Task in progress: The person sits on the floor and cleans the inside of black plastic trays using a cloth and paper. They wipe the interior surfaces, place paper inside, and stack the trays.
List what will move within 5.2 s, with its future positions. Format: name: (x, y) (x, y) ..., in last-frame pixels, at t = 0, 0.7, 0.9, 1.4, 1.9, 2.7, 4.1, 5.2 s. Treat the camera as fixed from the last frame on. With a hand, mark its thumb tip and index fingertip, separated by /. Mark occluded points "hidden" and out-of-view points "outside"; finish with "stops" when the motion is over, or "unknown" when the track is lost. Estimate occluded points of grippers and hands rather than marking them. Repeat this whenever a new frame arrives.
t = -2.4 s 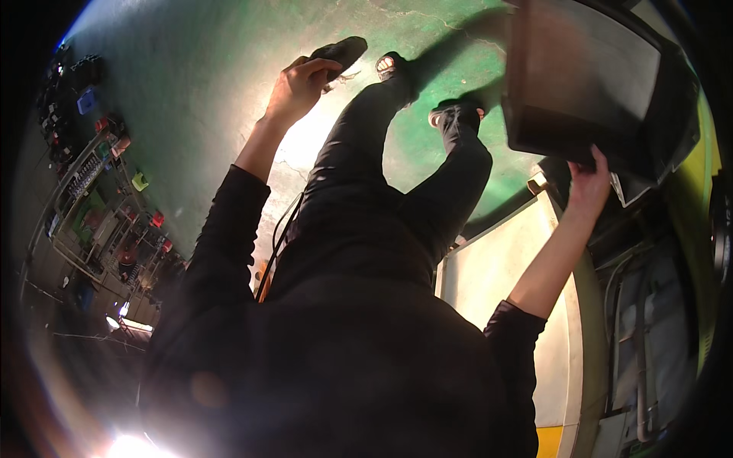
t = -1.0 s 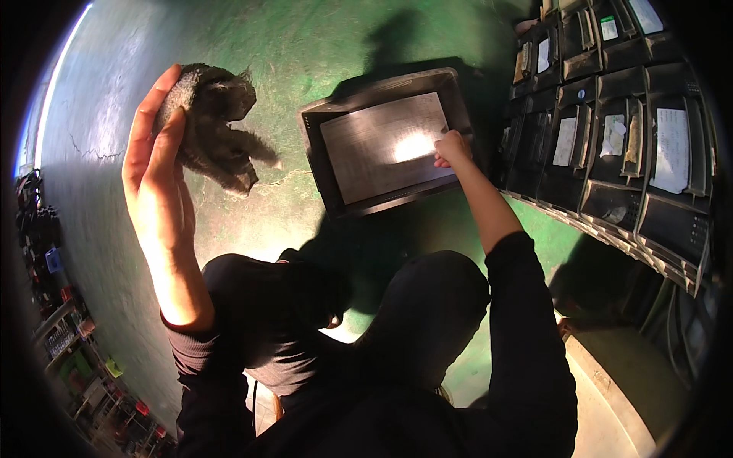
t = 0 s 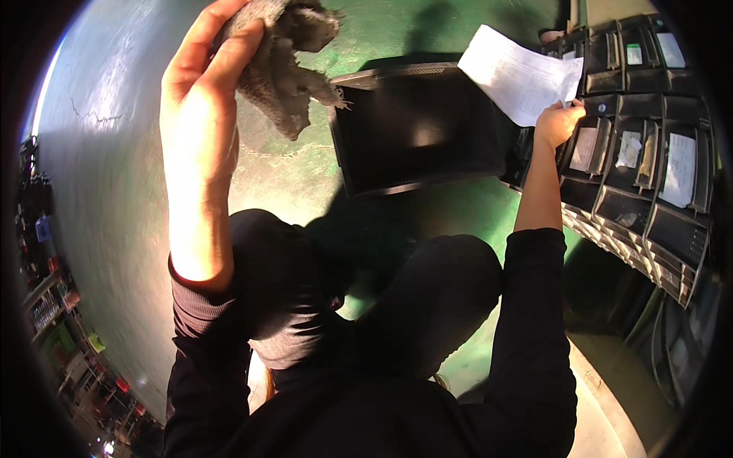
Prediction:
black plastic tray: (418, 128) (409, 130) (418, 125) (408, 123) (429, 81) (390, 113) (386, 128) (391, 133)
gray cleaning cloth: (281, 63) (232, 75) (202, 73) (229, 95) (200, 100) (317, 57) (383, 107) (371, 135)
smooth white paper sheet: (521, 76) (480, 57) stops
left hand: (242, 18)/outside (171, 21)/outside (148, 37)/(138, 15) (158, 34)/(151, 3) (128, 59)/(120, 24) (318, 8)/outside (305, 105)/(288, 88) (309, 98)/(296, 82)
right hand: (558, 103)/(574, 102) (443, 171)/(445, 160) (497, 109)/(492, 117) (462, 115)/(434, 117) (515, 68)/(490, 77) (413, 159)/(416, 150) (410, 113)/(393, 95) (371, 145)/(367, 132)

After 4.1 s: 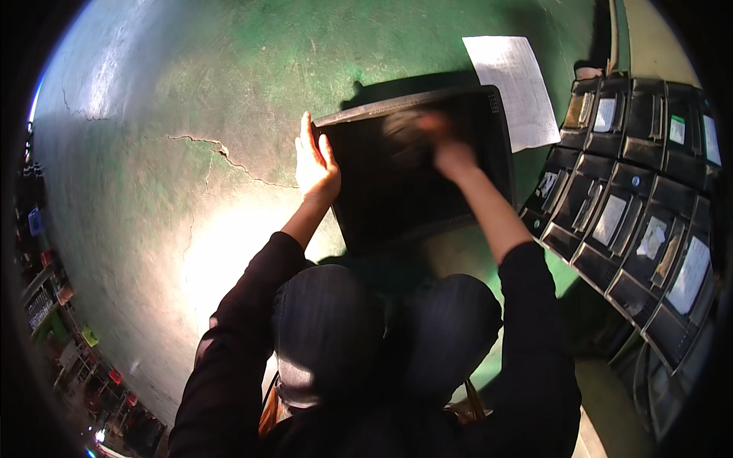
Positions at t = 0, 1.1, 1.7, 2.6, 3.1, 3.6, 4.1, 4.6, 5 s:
black plastic tray: (415, 167) (420, 171) (426, 172) (427, 172) (426, 183) (425, 201) (425, 186) (413, 160) (420, 160)
gray cleaning cloth: (409, 135) (393, 166) (394, 141) (416, 182) (333, 197) (363, 112) (525, 169) (490, 170) (419, 216)
left hand: (326, 136)/(306, 112) (332, 127)/(316, 105) (338, 130)/(321, 104) (343, 126)/(327, 106) (308, 120)/(352, 129) (368, 167)/(357, 137) (349, 155)/(336, 128) (332, 136)/(320, 116) (340, 133)/(331, 113)
right hand: (438, 145)/(421, 124) (392, 179)/(389, 162) (363, 145)/(366, 136) (415, 200)/(397, 188) (349, 208)/(337, 198) (372, 134)/(369, 117) (535, 168)/(536, 149) (499, 188)/(492, 172) (415, 241)/(409, 223)

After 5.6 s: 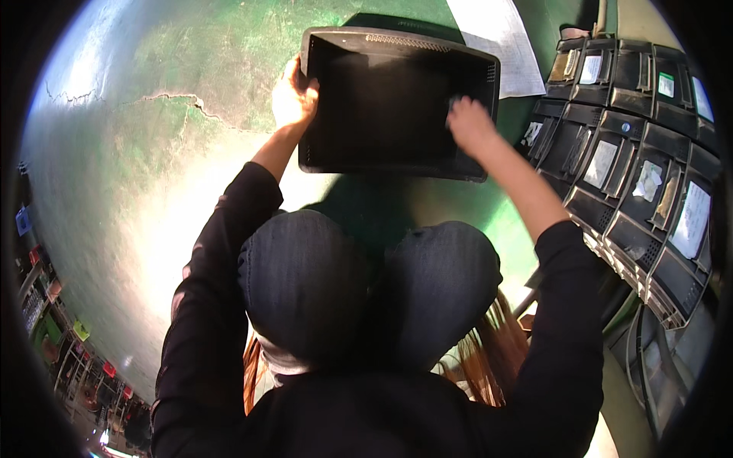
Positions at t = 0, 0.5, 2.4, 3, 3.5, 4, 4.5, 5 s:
black plastic tray: (399, 105) (402, 108) (415, 115) (415, 115) (415, 115) (415, 115) (341, 44) (279, 25)
gray cleaning cloth: (455, 112) (350, 65) (345, 70) (313, 181) (315, 213) (296, 219) (384, 181) (441, 182)
smooth white paper sheet: (504, 44) (504, 44) (534, 50) (588, 64) (451, 128) (428, 120) (292, 27) (292, 27)
black plastic tray with label residue: (693, 227) (693, 227) (693, 227) (693, 227) (693, 227) (693, 227) (693, 227) (698, 251)
left hand: (314, 81)/(298, 56) (317, 78)/(305, 49) (341, 98)/(326, 22) (311, 223)/(256, 104) (319, 264)/(252, 120) (301, 278)/(233, 131) (370, 226)/(361, 91) (428, 210)/(457, 112)
right hand: (458, 125)/(459, 123) (351, 96)/(347, 91) (522, 83)/(521, 89) (545, 59)/(553, 56) (365, 115)/(376, 106) (403, 127)/(419, 89) (433, 124)/(440, 104) (689, 272)/(703, 283)

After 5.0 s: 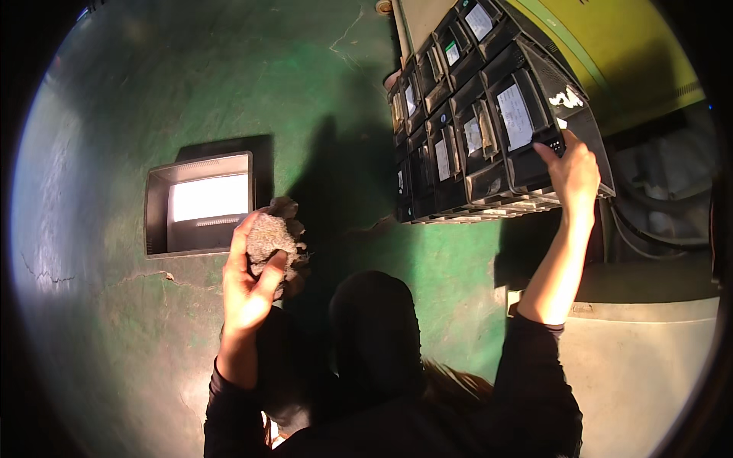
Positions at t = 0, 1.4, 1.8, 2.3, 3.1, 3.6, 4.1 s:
gray cleaning cloth: (276, 243) (215, 275) (243, 254) (258, 201) (259, 190) (276, 195) (271, 202)
black plastic tray with label residue: (547, 120) (290, 169) (293, 161) (324, 155) (324, 147) (334, 146) (328, 152)
small torn white label scrap: hidden hidden hidden (347, 160) (344, 148) (342, 205) (348, 215)
left hand: (279, 257)/(265, 213) (207, 279)/(188, 244) (219, 233)/(228, 223) (285, 154)/(261, 150) (285, 140)/(265, 140) (298, 146)/(275, 146) (296, 156)/(273, 153)
right hand: (545, 142)/(573, 128) (336, 217)/(330, 209) (326, 213)/(318, 199) (346, 137)/(337, 119) (357, 139)/(355, 135) (364, 200)/(367, 197) (351, 215)/(361, 209)

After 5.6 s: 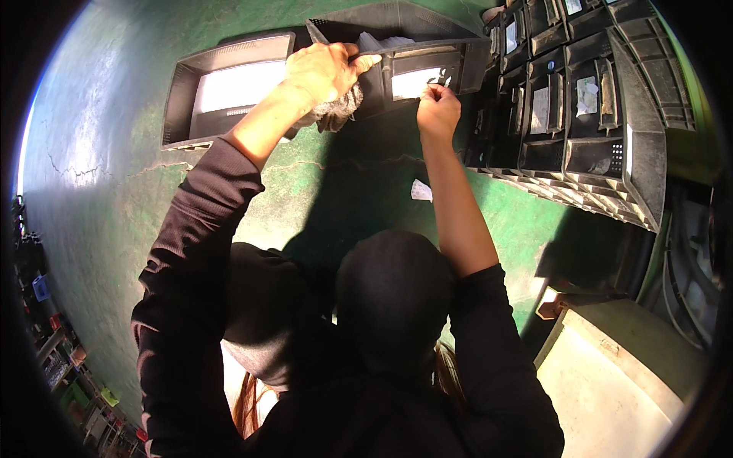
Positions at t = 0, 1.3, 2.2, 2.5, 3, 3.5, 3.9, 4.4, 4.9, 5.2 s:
gray cleaning cloth: (333, 109) (333, 111) hidden hidden (224, 232) (230, 230) (236, 230) (232, 234) (150, 143) (154, 143)
black plastic tray with label residue: (407, 55) (421, 77) (361, 75) (328, 114) (287, 141) (298, 141) (294, 141) (296, 143) (320, 94) (337, 111)
ribbed white paper sheet: (384, 41) (384, 41) (384, 41) (384, 41) (384, 41) (384, 41) (281, 147) (407, 73) (405, 31) (405, 31)
larger torn white label scrap: (416, 84) (435, 163) (423, 188) stops
left hand: (380, 59)/(352, 51) (378, 61)/(351, 49) (318, 155)/(306, 146) (246, 170)/(246, 162) (227, 199)/(214, 213) (232, 200)/(221, 214) (237, 198)/(226, 211) (234, 199)/(230, 208) (106, 115)/(138, 103) (122, 143)/(140, 119)
right hand: (425, 86)/(429, 87) (438, 168)/(446, 162) (434, 160)/(449, 154) (404, 113)/(424, 95) (373, 122)/(368, 125) (379, 123)/(377, 114) (323, 152)/(328, 141) (449, 125)/(460, 113) (384, 106)/(382, 114) (407, 125)/(387, 129)

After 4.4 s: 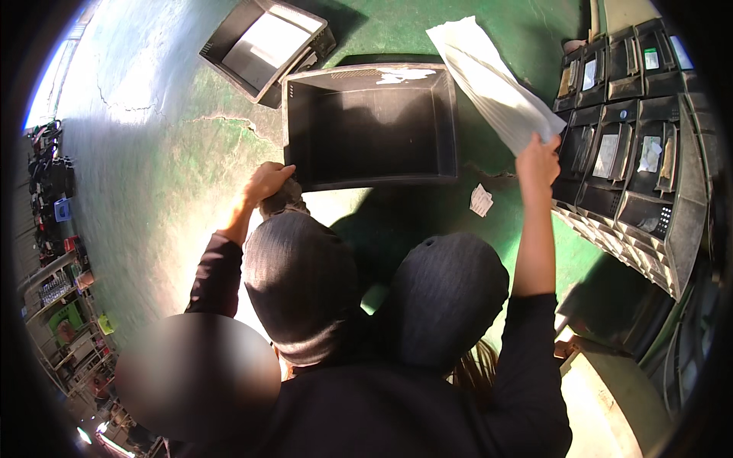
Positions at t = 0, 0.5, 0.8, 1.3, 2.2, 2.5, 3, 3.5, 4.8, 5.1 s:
gray cleaning cloth: (283, 199) (225, 89) (225, 91) (208, 92) (441, 100) (443, 102) (480, 98) (412, 84) (422, 94) (394, 116)
black plastic tray with label residue: (369, 126) (412, 85) (416, 105) (433, 97) (437, 110) stops
ribbed white paper sheet: (493, 86) (493, 44) stops
left hand: (294, 165)/(286, 173) (182, 49)/(220, 45) (190, 82)/(215, 63) (160, 98)/(180, 71) (357, 43)/(353, 40) (374, 94)/(353, 77) (368, 96)/(351, 82) (368, 95)/(351, 80) (372, 100)/(368, 81) (371, 92)/(358, 74)
right hand: (520, 146)/(532, 137) (472, 113)/(466, 120) (481, 136)/(460, 134) (511, 113)/(485, 124) (489, 175)/(492, 157) (440, 136)/(445, 107) (465, 111)/(469, 96) (427, 92)/(424, 92) (415, 88)/(426, 85) (391, 128)/(382, 119)

